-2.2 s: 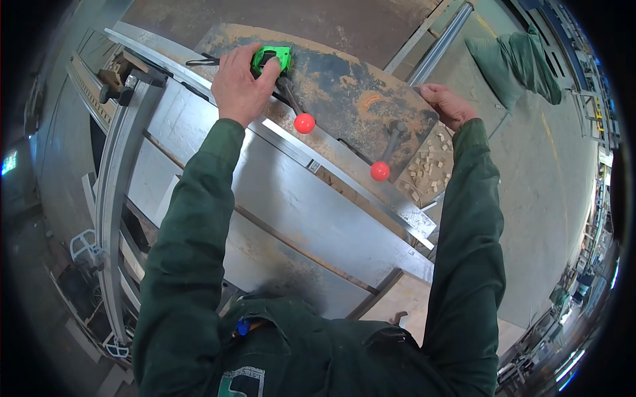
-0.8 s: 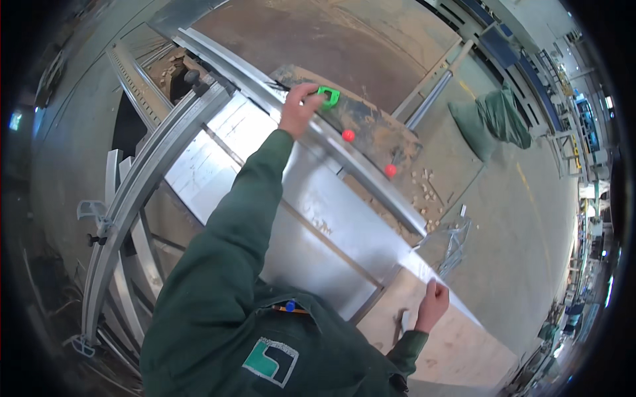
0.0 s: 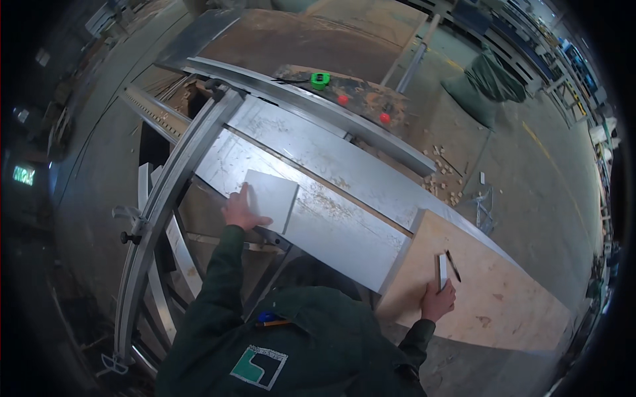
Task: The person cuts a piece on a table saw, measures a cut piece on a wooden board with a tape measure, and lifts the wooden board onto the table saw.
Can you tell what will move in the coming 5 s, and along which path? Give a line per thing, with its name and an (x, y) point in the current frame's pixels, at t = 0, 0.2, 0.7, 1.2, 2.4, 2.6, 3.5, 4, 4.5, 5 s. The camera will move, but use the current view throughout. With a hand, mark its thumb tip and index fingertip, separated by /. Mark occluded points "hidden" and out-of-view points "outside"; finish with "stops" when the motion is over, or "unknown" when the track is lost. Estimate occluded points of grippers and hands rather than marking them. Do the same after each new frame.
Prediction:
white square panel: (270, 200) (258, 201) (263, 215) (263, 321) hidden hidden hidden hidden hidden hidden
small white-faced wood strip: (442, 271) (442, 271) (442, 271) (431, 270) (464, 349) (469, 345) (483, 355) (483, 359) (482, 355) (482, 345)
long plywood board: (477, 293) (477, 293) (477, 293) (477, 293) (502, 304) (496, 302) (500, 314) (493, 353) (492, 332) (516, 306)
left hand: (268, 223)/(244, 184) (255, 222)/(227, 194) (253, 232)/(245, 226) (260, 335)/(253, 326) (355, 273)/(350, 269) (362, 279)/(353, 280) (473, 235)/(476, 228) unknown
right hand: (431, 286)/(447, 280) (428, 282)/(437, 278) (436, 272)/(456, 264) (424, 279)/(437, 266) (472, 342)/(462, 338) (476, 337)/(470, 333) (481, 348)/(477, 351) (482, 350)/(475, 357) (479, 348)/(474, 351) (484, 335)/(479, 335)

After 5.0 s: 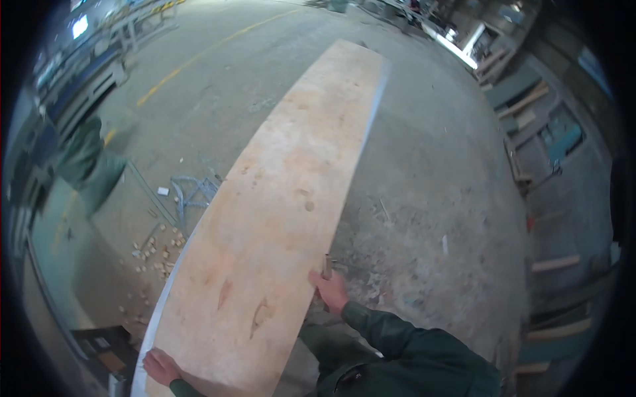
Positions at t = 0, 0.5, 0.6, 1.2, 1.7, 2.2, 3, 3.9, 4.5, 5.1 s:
small white-faced wood strip: (327, 278) (303, 390) (316, 393) (411, 393) (460, 384) outside outside (479, 383) (442, 367) (460, 368)
long plywood board: (283, 189) (309, 219) (317, 233) (427, 274) (463, 293) (446, 360) (443, 373) (449, 298) (423, 293) (452, 260)
left hand: (153, 352)/(152, 354) (171, 368)/(164, 367) (182, 374)/(175, 375) outside outside/(330, 391) outside/(367, 393) outside (358, 392)/(361, 380) outside (425, 359)/(420, 358)
right hand: (310, 274)/(311, 279) (296, 376)/(289, 387) (307, 383)/(298, 392) (405, 392)/outside (457, 388)/(454, 392) outside outside (475, 388)/(459, 394) (439, 366)/(426, 371) (461, 360)/(452, 364)

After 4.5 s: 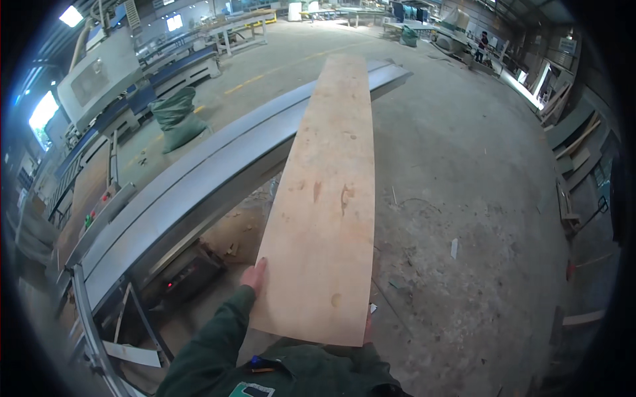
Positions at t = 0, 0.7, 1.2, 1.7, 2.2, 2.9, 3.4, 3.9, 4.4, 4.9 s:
small white-faced wood strip: (372, 310) (409, 358) (487, 318) (531, 238) (452, 133) hidden hidden hidden (366, 65) (371, 73)
black pen: hidden hidden (480, 325) (478, 215) (458, 139) hidden hidden hidden hidden hidden
long plywood board: (333, 154) (387, 175) (419, 171) (410, 151) (380, 123) (352, 106) (349, 108) (358, 81) (365, 59) (370, 64)
left hand: (263, 259)/(258, 272) (361, 297)/(363, 306) (428, 242)/(433, 248) (431, 172)/(435, 177) (435, 161)/(434, 165) (345, 117)/(346, 123) (348, 117)/(346, 124) (355, 114)/(350, 119) (357, 104)/(350, 109) (371, 95)/(367, 100)
right hand: (368, 306)/(351, 301) (413, 345)/(403, 349) (488, 308)/(484, 313) (529, 235)/(529, 242) (446, 130)/(449, 137) (422, 113)/(426, 114) (409, 110)/(411, 109) (386, 83)/(382, 79) (367, 67)/(363, 66) (372, 76)/(369, 77)

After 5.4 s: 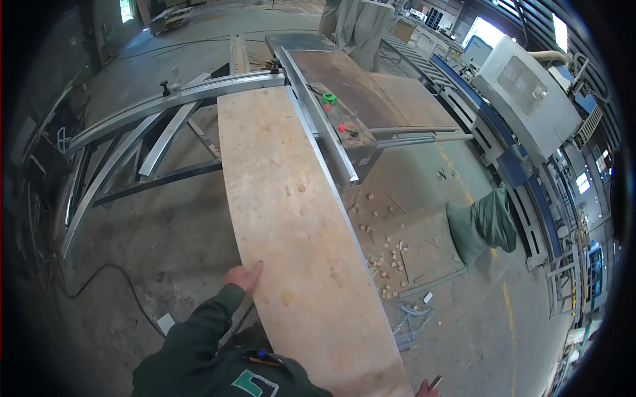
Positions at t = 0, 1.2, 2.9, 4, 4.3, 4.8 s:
small white-faced wood strip: (434, 385) (428, 380) hidden (233, 128) (256, 150) (297, 187)
long plywood board: (308, 258) (312, 253) (316, 284) stops
left hand: (261, 267)/(250, 274) (265, 250)/(255, 267) (44, 239)/(49, 234) (50, 197)/(52, 203) (57, 121)/(58, 131) (180, 23)/(189, 30)
right hand: (421, 382)/(436, 379) (415, 375)/(427, 380) (259, 178)/(270, 156) (234, 161)/(249, 163) (253, 176)/(268, 178) (292, 196)/(300, 198)

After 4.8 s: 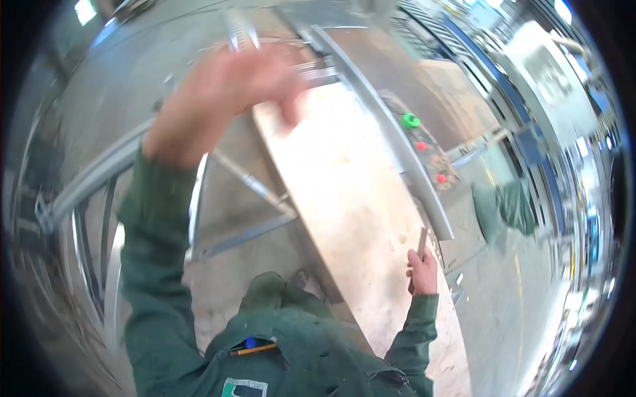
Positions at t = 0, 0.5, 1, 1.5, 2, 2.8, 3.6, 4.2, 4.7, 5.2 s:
small white-faced wood strip: (420, 253) (429, 130) (434, 152) stops
black pen: hidden hidden hidden (450, 137) (331, 142) (258, 192) (273, 196) (246, 210) (237, 220) (244, 221)
left hand: (292, 83)/(307, 89) (254, 164)/(257, 172) (274, 145)/(274, 152) (273, 173)/(272, 181) (316, 127)/(315, 121) (229, 201)/(237, 196) (257, 206)/(274, 205) (243, 219)/(255, 216) (242, 234)/(251, 229) (261, 207)/(259, 199)
right hand: (410, 252)/(411, 246) (423, 135)/(429, 140) (444, 157)/(446, 153) (444, 148)/(449, 145) (342, 172)/(340, 157) (326, 256)/(298, 242) (459, 307)/(423, 270) (440, 257)/(407, 235) (269, 244)/(252, 235) (284, 201)/(284, 196)

